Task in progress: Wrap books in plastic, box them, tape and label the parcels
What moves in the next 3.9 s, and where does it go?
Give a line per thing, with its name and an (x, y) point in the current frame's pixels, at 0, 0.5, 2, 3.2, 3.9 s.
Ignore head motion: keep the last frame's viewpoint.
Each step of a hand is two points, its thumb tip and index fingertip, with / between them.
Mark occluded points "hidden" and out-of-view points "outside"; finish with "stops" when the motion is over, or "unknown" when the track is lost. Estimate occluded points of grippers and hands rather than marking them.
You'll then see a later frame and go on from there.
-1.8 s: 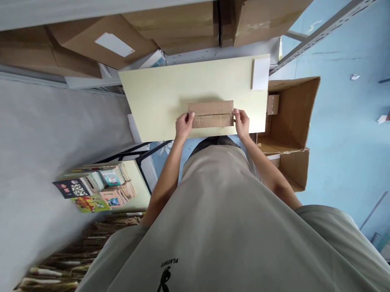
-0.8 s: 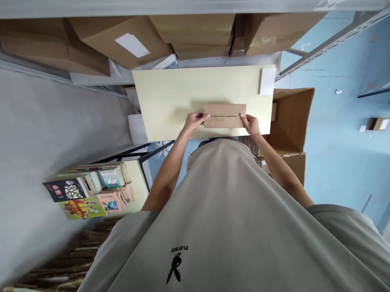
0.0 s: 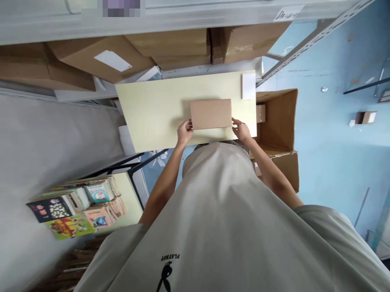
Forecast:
white label with yellow corner: (248, 86) (248, 86) (250, 74) (248, 71) (249, 71)
left hand: (192, 130)/(192, 120) (217, 117)/(219, 111) (251, 99)/(246, 87) (252, 97)/(243, 80) (255, 96)/(244, 82)
right hand: (231, 126)/(229, 117) (234, 85)/(240, 75) (249, 49)/(250, 56) (248, 53)/(247, 56) (254, 55)/(256, 60)

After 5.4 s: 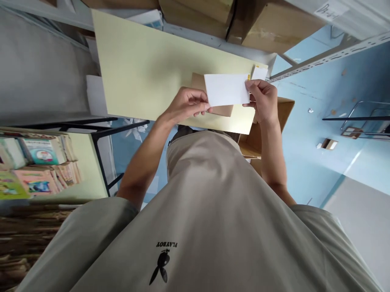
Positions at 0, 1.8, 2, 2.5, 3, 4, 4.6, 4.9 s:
white label with yellow corner: (227, 89) (146, 99) (158, 93) (192, 87) (208, 97) (211, 100) stops
left hand: (210, 108)/(206, 108) (67, 45)/(73, 45) (122, 67)/(121, 68) (173, 80)/(170, 90) (193, 84)/(190, 96) (203, 92)/(196, 97) (201, 93)/(197, 97) (200, 93)/(198, 97)
right hand: (241, 77)/(246, 88) (153, 102)/(159, 107) (165, 98)/(170, 103) (175, 104)/(176, 105) (224, 98)/(223, 105) (223, 102)/(225, 108) (224, 103)/(223, 107) (224, 102)/(222, 106)

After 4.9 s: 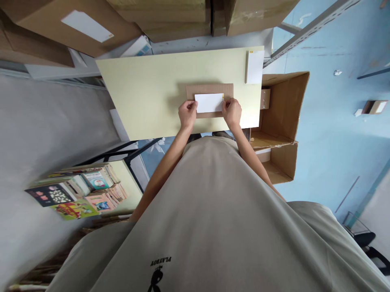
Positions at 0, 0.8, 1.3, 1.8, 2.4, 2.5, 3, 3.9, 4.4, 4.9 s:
small brown cardboard box: (210, 100) (210, 100) (214, 104) (214, 103) (214, 103) (214, 103) (213, 103) (214, 104) stops
left hand: (197, 100)/(196, 104) (196, 100)/(196, 104) (199, 102)/(198, 105) (199, 102)/(198, 105) (198, 103)/(198, 105) (198, 103)/(198, 105) (199, 103)/(198, 106) (200, 112)/(194, 104) (196, 116)/(193, 106) (191, 123)/(194, 116)
right hand: (224, 100)/(223, 104) (221, 106)/(221, 89) (225, 111)/(224, 102) (226, 115)/(223, 107) (217, 111)/(214, 102) (213, 113)/(209, 106) (207, 111)/(204, 102) (207, 114)/(198, 103) (225, 124)/(217, 116) unknown

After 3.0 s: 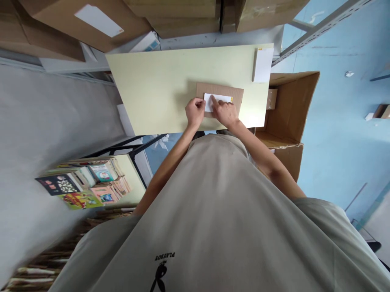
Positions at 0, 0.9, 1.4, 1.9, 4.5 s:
small brown cardboard box: (219, 101) (220, 102) (220, 105) (221, 104) (279, 116)
white label with yellow corner: (218, 102) (218, 103) (219, 107) (221, 101) (279, 116)
left hand: (204, 100)/(204, 103) (205, 109)/(199, 101) (201, 114)/(198, 103) (196, 119)/(199, 113) (264, 130)/(265, 127)
right hand: (213, 109)/(210, 99) (213, 112)/(204, 101) (230, 122)/(222, 114) unknown

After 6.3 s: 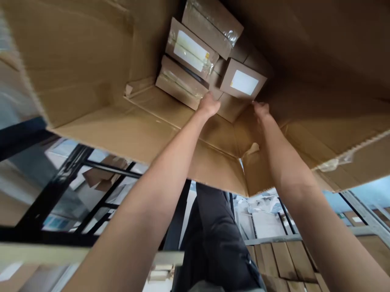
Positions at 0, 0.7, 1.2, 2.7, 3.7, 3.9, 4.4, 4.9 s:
small brown cardboard box: (244, 82) (247, 82) (246, 65) hidden hidden hidden hidden hidden
black crossword puzzle book: (155, 279) (155, 279) (155, 279) (155, 279) (155, 279) (155, 279) (155, 279) outside
left hand: (218, 103)/(216, 94) (229, 101)/(228, 85) unknown

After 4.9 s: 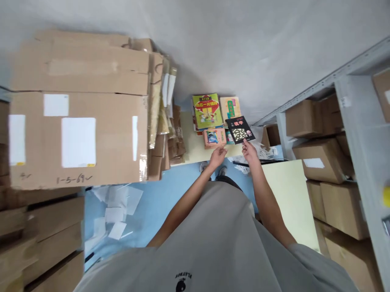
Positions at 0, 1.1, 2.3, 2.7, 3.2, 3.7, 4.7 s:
black crossword puzzle book: (239, 130) (334, 209) (339, 216) (335, 216) (334, 209) (334, 215) (325, 211)
left hand: (230, 149)/(228, 149) (327, 220)/(315, 208) (337, 224)/(326, 210) (335, 212)/(316, 205) (334, 225)/(320, 214) (335, 209)/(319, 206) (325, 211)/(316, 197)
right hand: (241, 135)/(246, 142) (324, 214)/(319, 206) (340, 222)/(326, 214) (346, 230)/(330, 219) (332, 217)/(324, 207) (342, 223)/(327, 215) (338, 224)/(321, 215)

